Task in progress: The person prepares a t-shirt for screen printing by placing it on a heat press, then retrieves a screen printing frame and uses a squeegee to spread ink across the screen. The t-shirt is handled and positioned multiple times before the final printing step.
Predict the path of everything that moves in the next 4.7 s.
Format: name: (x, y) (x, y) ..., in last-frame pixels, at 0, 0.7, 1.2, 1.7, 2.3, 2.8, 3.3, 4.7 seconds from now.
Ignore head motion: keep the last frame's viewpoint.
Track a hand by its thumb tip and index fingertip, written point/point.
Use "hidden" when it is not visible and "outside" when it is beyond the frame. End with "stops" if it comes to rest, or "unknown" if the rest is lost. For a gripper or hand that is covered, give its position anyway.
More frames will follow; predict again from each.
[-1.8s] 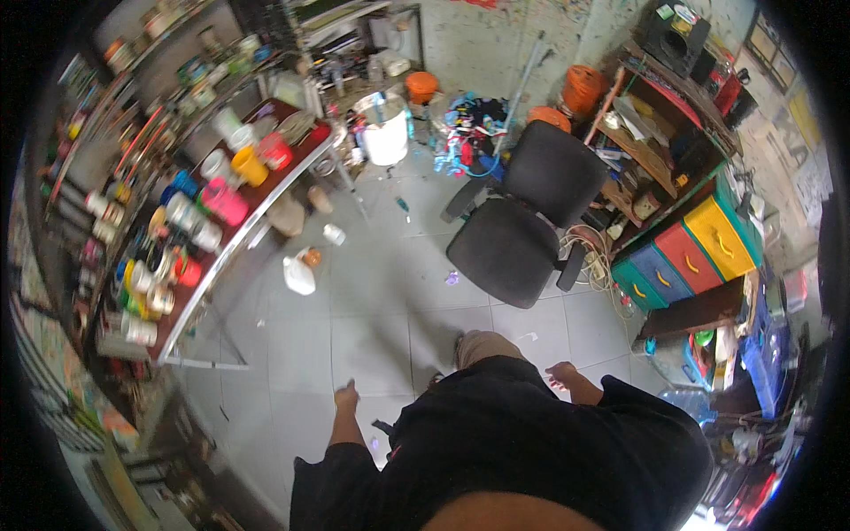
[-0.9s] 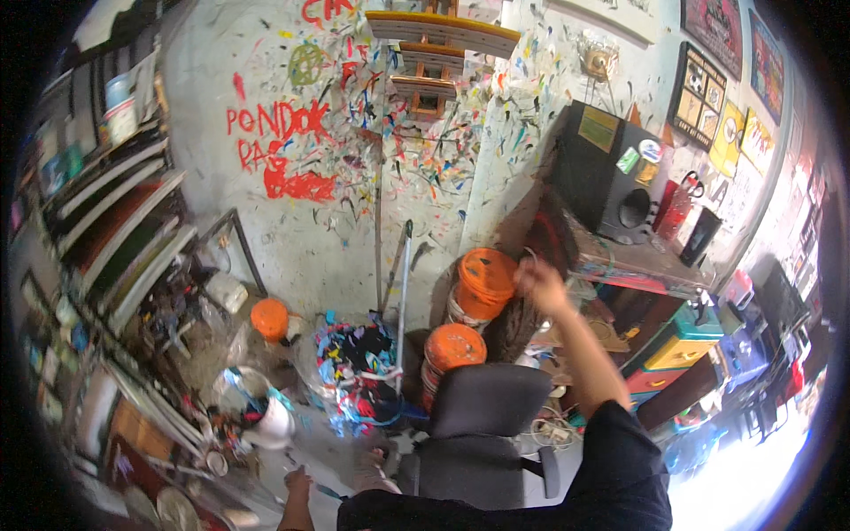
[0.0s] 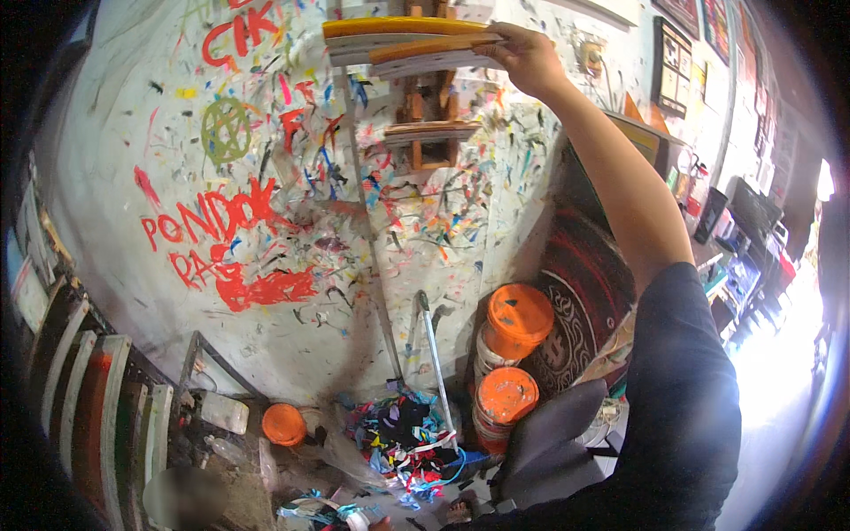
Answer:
aluminium squeegee with orange blade: (433, 56) outside hidden hidden hidden hidden hidden hidden
left hand: (397, 487)/(390, 488) outside unknown
right hand: (481, 54)/(482, 43) outside unknown

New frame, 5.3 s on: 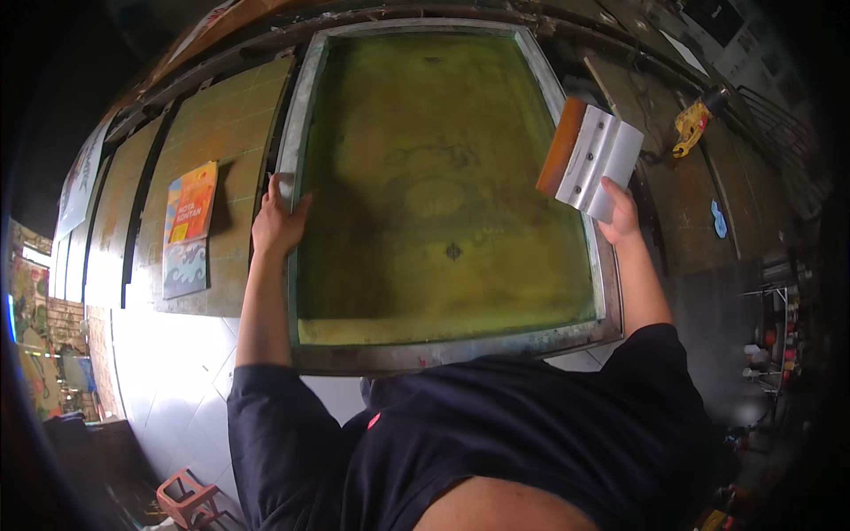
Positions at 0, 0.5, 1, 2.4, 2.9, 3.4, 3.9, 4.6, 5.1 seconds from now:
aluminium squeegee with orange blade: (590, 159) (599, 158) (605, 154) (599, 160) (585, 146) (425, 130) (430, 136) (438, 267) (434, 128)
left hand: (308, 198)/(279, 176) (304, 193)/(281, 167) (312, 187)/(284, 161) (303, 198)/(280, 172) (304, 195)/(275, 169) (404, 150)/(411, 114) (391, 149)/(396, 143) (404, 286)/(411, 267) (410, 144)/(412, 128)
right hand: (605, 180)/(596, 166) (611, 178)/(602, 167) (618, 170)/(609, 164) (613, 178)/(604, 170) (580, 164)/(586, 155) (466, 141)/(455, 133) (471, 151)/(461, 142) (477, 290)/(477, 269) (477, 144)/(455, 130)

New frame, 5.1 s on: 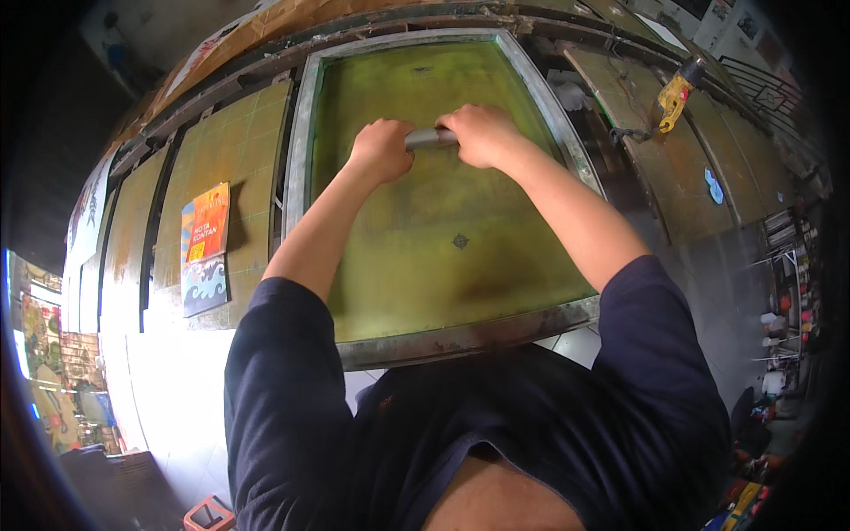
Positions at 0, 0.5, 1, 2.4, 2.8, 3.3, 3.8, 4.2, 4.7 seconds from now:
aluminium squeegee with orange blade: (428, 138) (536, 108) (584, 129) (581, 129) (481, 116) (421, 152) (435, 161) (452, 231) (438, 181)
left hand: (407, 155)/(407, 140) (318, 176)/(280, 154) (315, 218)/(282, 202) (311, 215)/(280, 200) (310, 216)/(280, 202) (349, 197)/(313, 151) (417, 173)/(422, 158) (431, 248)/(437, 227) (418, 199)/(421, 180)
right hand: (468, 147)/(447, 137) (543, 136)/(546, 121) (587, 148)/(586, 138) (586, 149)/(585, 139) (514, 145)/(507, 118) (466, 155)/(446, 143) (468, 165)/(454, 159) (496, 243)/(472, 219) (478, 186)/(458, 175)

